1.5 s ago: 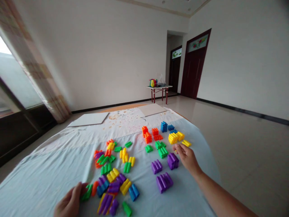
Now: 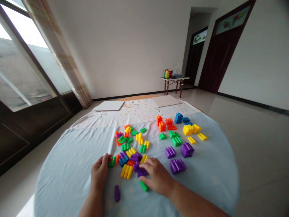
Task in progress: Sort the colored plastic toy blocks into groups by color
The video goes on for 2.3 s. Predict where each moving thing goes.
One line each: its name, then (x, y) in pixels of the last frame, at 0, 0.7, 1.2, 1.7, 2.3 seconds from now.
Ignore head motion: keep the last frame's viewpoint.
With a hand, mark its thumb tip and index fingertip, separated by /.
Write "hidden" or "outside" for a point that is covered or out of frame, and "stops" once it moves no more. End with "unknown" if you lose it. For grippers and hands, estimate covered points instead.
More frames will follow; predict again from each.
purple three-peg block: (142, 172) (139, 174) (149, 167) (176, 163) (176, 165)
right hand: (140, 180)/(138, 168) (137, 182)/(140, 170) (154, 175)/(147, 160) (186, 166)/(177, 156) (179, 172)/(171, 162)

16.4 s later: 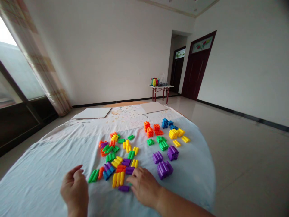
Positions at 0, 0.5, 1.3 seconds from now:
right hand: (133, 186)/(128, 184) (135, 173)/(128, 169) (131, 180)/(129, 169)

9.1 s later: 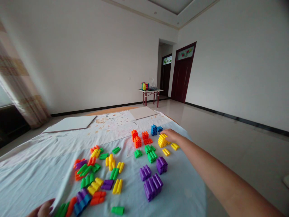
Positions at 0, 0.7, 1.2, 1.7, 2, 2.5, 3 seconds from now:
blue three-peg block: (82, 204) (82, 204) (82, 204) (82, 204) (82, 204) outside outside
purple two-peg block: (82, 195) (82, 195) (82, 195) (82, 195) (82, 195) (86, 201) (91, 209)
right hand: (167, 138)/(160, 135) (168, 139)/(161, 135) (148, 152)/(141, 148) (93, 207)/(87, 197) (92, 203)/(87, 197) outside/(68, 213) outside/(88, 213)

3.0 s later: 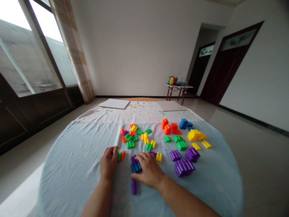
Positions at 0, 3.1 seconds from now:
blue three-peg block: (136, 168) (190, 122)
left hand: (118, 147)/(120, 148) (112, 150)/(112, 153)
right hand: (132, 177)/(135, 161) (188, 116)/(187, 112)

